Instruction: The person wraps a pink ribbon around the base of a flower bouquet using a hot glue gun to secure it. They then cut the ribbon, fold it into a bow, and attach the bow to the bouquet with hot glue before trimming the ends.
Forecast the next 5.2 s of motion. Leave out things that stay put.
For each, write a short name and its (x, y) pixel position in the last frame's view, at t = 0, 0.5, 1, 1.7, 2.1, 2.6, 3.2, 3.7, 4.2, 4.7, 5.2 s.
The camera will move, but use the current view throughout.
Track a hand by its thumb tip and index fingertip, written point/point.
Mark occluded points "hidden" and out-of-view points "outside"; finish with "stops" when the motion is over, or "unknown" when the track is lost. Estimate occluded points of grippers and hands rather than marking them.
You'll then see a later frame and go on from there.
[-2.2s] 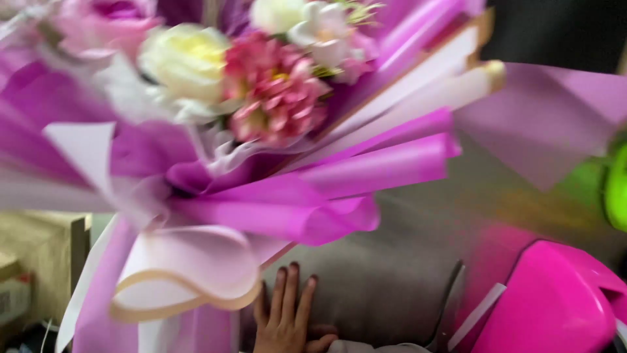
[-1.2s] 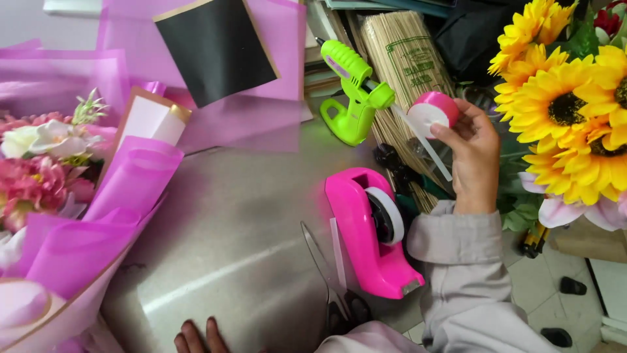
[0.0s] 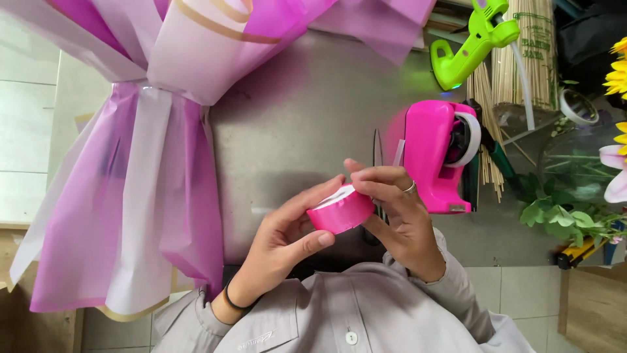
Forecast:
pink ribbon roll: (341, 209) (293, 223) (286, 231) (292, 222) (296, 213) (298, 214) (333, 196) stops
green hot glue gun: (475, 47) (475, 47) (475, 47) (475, 47) (475, 47) (475, 47) (475, 47) (473, 34) (401, 73) (294, 129) (300, 112)
left hand: (334, 236)/(340, 184) (321, 251)/(274, 193) (292, 259)/(285, 198) (298, 242)/(295, 196) (312, 241)/(291, 187) (282, 198)/(282, 165) (129, 283)/(141, 266) (181, 173)/(189, 172) (199, 190)/(202, 188) (196, 194)/(203, 202) (184, 195)/(192, 209)
right hand: (365, 214)/(358, 187) (318, 231)/(320, 226) (307, 235)/(304, 231) (312, 197)/(309, 200) (330, 176)/(325, 174) (314, 183)/(306, 186) (496, 78)/(508, 81) (458, 50)/(468, 31) unknown

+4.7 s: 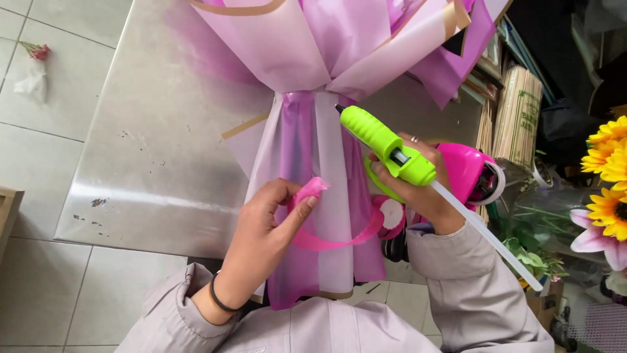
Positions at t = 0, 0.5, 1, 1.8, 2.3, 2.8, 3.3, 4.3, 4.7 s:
green hot glue gun: (387, 152) (358, 132) (369, 130) (376, 130) (388, 132) (451, 120) (449, 129) stops
left hand: (312, 198)/(307, 206) (302, 198)/(295, 211) (297, 200)/(291, 213) (291, 203)/(284, 216) (289, 200)/(287, 215) (309, 191)/(309, 208) (354, 196)/(347, 207) (316, 104)/(289, 96) (309, 97)/(280, 91)
right hand: (375, 163)/(379, 158) (365, 145)/(379, 143) (372, 141)/(382, 151) (375, 137)/(385, 154) (382, 141)/(393, 155) (443, 112)/(440, 111) (367, 208)/(366, 186) (335, 119)/(325, 102) (333, 118)/(325, 99)

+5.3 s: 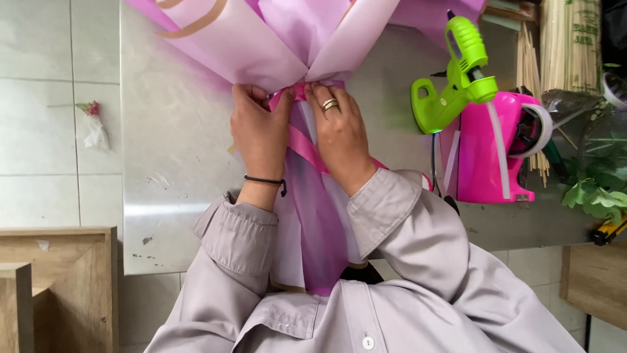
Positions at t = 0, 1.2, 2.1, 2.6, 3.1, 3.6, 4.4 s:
pink and purple wrapped flower bouquet: (306, 74) outside (454, 11) (339, 60) (321, 65) (290, 62) (244, 94)
left hand: (289, 88)/(260, 93) (263, 95)/(252, 54) (186, 102)/(194, 118) (261, 78)/(263, 91) (256, 76)/(266, 83) (266, 102)/(268, 90) (241, 119)/(222, 125)
right hand: (318, 103)/(305, 89) (336, 26)/outside (491, 54)/outside (367, 110)/(362, 64) (346, 104)/(339, 78) (301, 87)/(308, 72) (300, 139)/(309, 139)

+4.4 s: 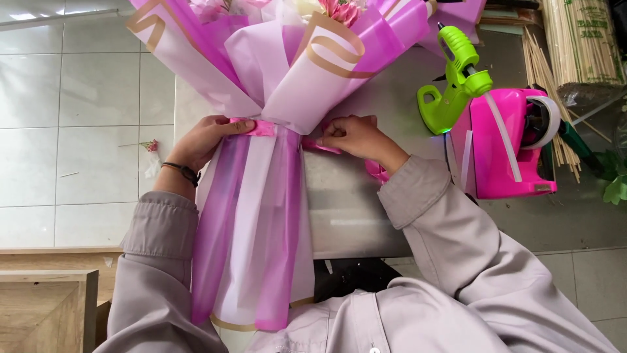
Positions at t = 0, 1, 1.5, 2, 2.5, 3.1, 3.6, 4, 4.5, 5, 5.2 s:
pink and purple wrapped flower bouquet: (266, 108) (260, 120) (258, 123) (265, 121) (291, 112) (285, 122) (282, 124) (277, 131) (269, 129) stops
green hot glue gun: (455, 83) (455, 83) (455, 83) (455, 83) (455, 83) (455, 83) (461, 77) (499, 120) (322, 159) (312, 153) (318, 154)
left hand: (262, 123)/(248, 132) (242, 133)/(229, 136) (297, 155)/(216, 131) (300, 156)/(222, 128) (312, 146)/(264, 140) (292, 151)/(288, 154) (284, 148)/(289, 155) (280, 155)/(296, 167) (283, 161)/(292, 163) (278, 164)/(292, 169) (278, 164)/(292, 169)
right hand: (314, 141)/(324, 143) (290, 158)/(292, 150) (292, 153)/(295, 155) (301, 150)/(305, 151) (309, 142)/(308, 145) (415, 138)/(430, 136) (442, 87)/(455, 79) (465, 152)/(469, 111) (325, 171)/(338, 164) (322, 157)/(342, 152) (329, 156)/(348, 155)

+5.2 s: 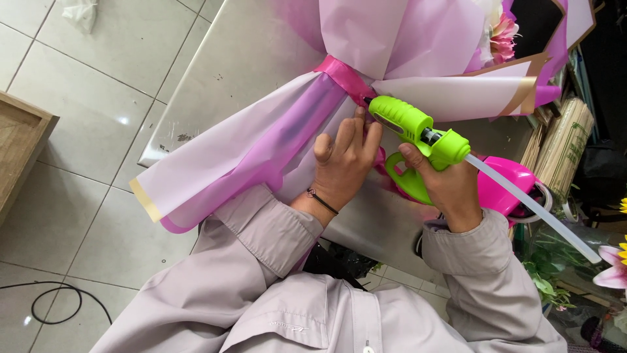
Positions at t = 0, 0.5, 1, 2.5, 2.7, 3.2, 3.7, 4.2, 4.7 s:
pink and purple wrapped flower bouquet: (361, 75) (362, 74) (360, 68) (356, 61) (361, 64) (387, 71) (373, 71) stops
green hot glue gun: (417, 140) (479, 167) (537, 174) (535, 145) (531, 147) (531, 154) stops
black-handled scissors: (419, 243) (419, 243) (419, 243) (419, 243) (419, 243) (419, 243) (442, 227) (429, 262) (369, 186)
left hand: (359, 123)/(366, 136) (371, 112)/(368, 137) (352, 92)/(359, 91) (332, 72)/(321, 25) (352, 85)/(329, 38) (357, 93)/(366, 92) (341, 98)/(357, 77) (349, 99)/(356, 79) (367, 73)/(372, 60)
right hand: (406, 145)/(420, 153) (460, 175)/(475, 168) (515, 159)/(505, 159) (497, 131)/(504, 130) (480, 143)/(492, 147) (388, 200)/(406, 170) (433, 245)/(452, 233) (418, 297)/(417, 267) (384, 210)/(360, 209)

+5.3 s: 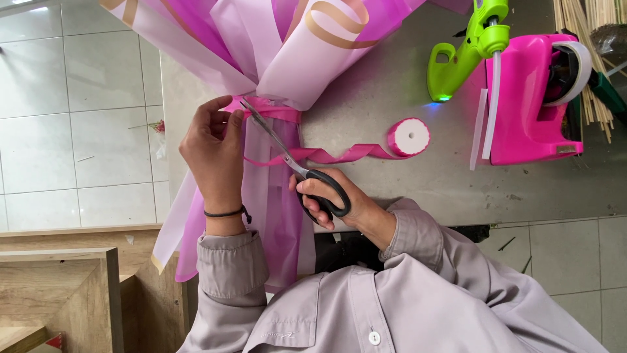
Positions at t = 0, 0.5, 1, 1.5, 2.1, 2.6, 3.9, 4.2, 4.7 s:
pink and purple wrapped flower bouquet: (263, 90) (263, 90) (265, 90) (264, 93) (257, 102) (249, 103) (263, 98) stops
green hot glue gun: (471, 49) (471, 49) (471, 49) (471, 49) (421, 114) (309, 131) (419, 117) (515, 104) (506, 30)
black-handled scissors: (296, 169) (415, 192) (471, 170) (448, 184) stops
left hand: (237, 111)/(230, 102) (286, 129)/(284, 127) (257, 115)/(254, 112) (259, 117)/(255, 119) (243, 126)/(240, 117) (243, 128)/(240, 119) (264, 105)/(203, 108) (250, 107)/(236, 113) (259, 113)/(234, 108)
right hand: (297, 184)/(307, 194) (410, 208)/(410, 191) (467, 199)/(486, 174) (457, 101)/(491, 81) (409, 147)/(408, 106) (316, 147)/(322, 138) (420, 146)/(405, 132) (514, 114)/(493, 99) (498, 25)/(501, 17)

